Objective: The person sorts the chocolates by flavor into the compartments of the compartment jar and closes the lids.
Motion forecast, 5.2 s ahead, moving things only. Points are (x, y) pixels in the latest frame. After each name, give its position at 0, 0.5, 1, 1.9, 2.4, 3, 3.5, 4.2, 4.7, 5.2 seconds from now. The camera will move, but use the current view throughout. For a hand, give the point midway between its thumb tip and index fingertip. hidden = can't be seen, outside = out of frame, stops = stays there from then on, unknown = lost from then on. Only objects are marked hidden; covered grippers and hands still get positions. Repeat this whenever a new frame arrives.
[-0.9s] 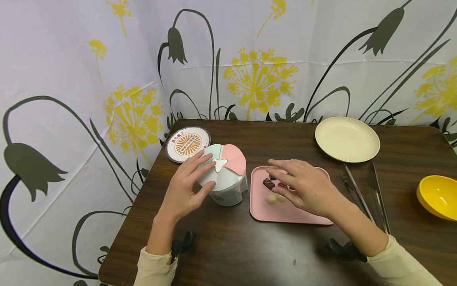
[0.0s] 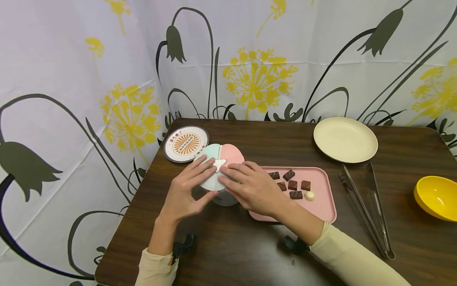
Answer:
metal tongs: (370, 207) (370, 207) (370, 207) (370, 207) (370, 207) (370, 207) (370, 207) (370, 207) (370, 207) (367, 193)
left hand: (209, 180) (209, 180) (208, 179) (202, 168) (202, 165) (201, 159) stops
right hand: (214, 183) (216, 179) (214, 178) (215, 172) (216, 167) (217, 161) (219, 163) (244, 157) (298, 166) (354, 184)

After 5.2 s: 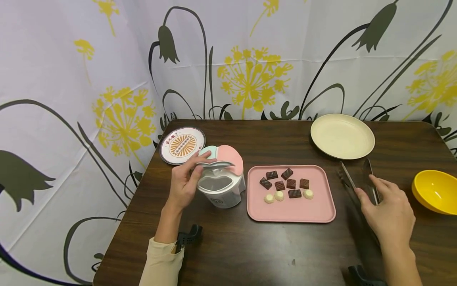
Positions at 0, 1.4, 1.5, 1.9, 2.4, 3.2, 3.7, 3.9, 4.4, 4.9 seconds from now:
metal tongs: (366, 191) (368, 197) (369, 197) (372, 194) (353, 193) (329, 191) (325, 188) (325, 188) (327, 187) (319, 180)
brown square chocolate: (304, 184) (304, 184) (304, 184) (304, 184) (304, 184) (304, 184) (304, 182) (303, 182) (304, 179) (291, 170)
left hand: (198, 163) (202, 174) (202, 175) (200, 176) (201, 177) (207, 178) stops
right hand: (352, 181) (359, 197) (362, 197) (366, 195) (347, 198) (329, 197) (326, 195) (326, 195) (327, 194) (317, 187)

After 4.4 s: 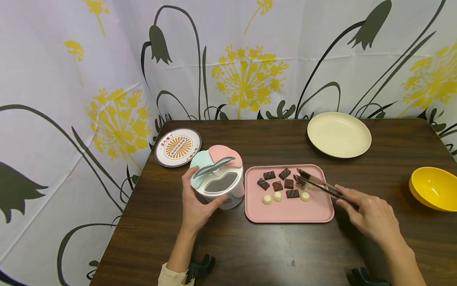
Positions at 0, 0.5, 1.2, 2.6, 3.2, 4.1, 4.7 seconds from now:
metal tongs: (325, 188) (317, 182) (264, 185) (255, 188) (255, 188) (263, 180) (304, 174)
brown square chocolate: (301, 180) (288, 171) (235, 181) (223, 185) (223, 187) hidden hidden
right hand: (325, 194) (315, 188) (268, 188) (254, 190) (255, 191) (265, 182) (302, 179)

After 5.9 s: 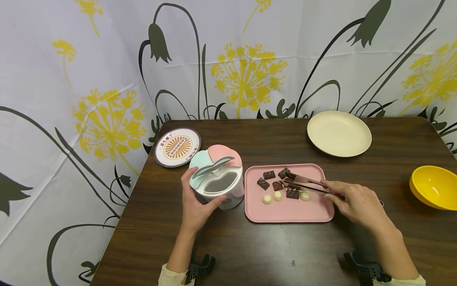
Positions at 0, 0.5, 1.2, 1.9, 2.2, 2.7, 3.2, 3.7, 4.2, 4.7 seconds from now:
metal tongs: (315, 185) (315, 184) (314, 176) (267, 181) (255, 183) (252, 181) (251, 182) (259, 179) (294, 173) (300, 183)
brown square chocolate: (289, 181) (290, 180) (283, 169) (238, 181) (227, 184) (224, 183) hidden hidden hidden hidden
right hand: (314, 189) (315, 187) (316, 180) (275, 184) (262, 181) (257, 182) (254, 184) (263, 178) (293, 176) (301, 187)

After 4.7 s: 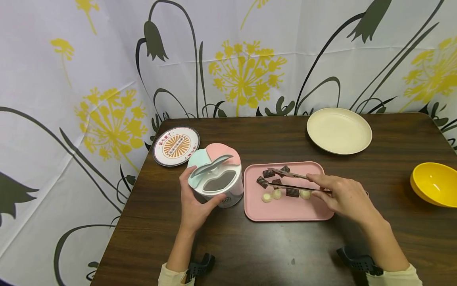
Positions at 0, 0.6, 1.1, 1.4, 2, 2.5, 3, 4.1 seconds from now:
metal tongs: (299, 182) (300, 183) (301, 183) (301, 182) (304, 174) (286, 177) (258, 183) (248, 181)
brown square chocolate: (276, 183) (276, 183) (279, 179) (279, 179) (277, 169) (255, 174) (228, 183) hidden
right hand: (300, 185) (298, 186) (299, 186) (301, 185) (303, 178) (290, 181) (262, 184) (252, 184)

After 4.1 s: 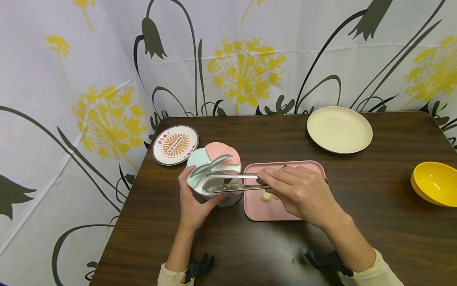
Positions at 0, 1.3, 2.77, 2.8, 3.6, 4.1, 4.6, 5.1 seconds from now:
metal tongs: (248, 181) (292, 169) (364, 192) (364, 192) (359, 192) stops
right hand: (252, 184) (295, 172) (358, 194) (358, 194) (353, 194) (351, 195) (352, 194) (356, 181)

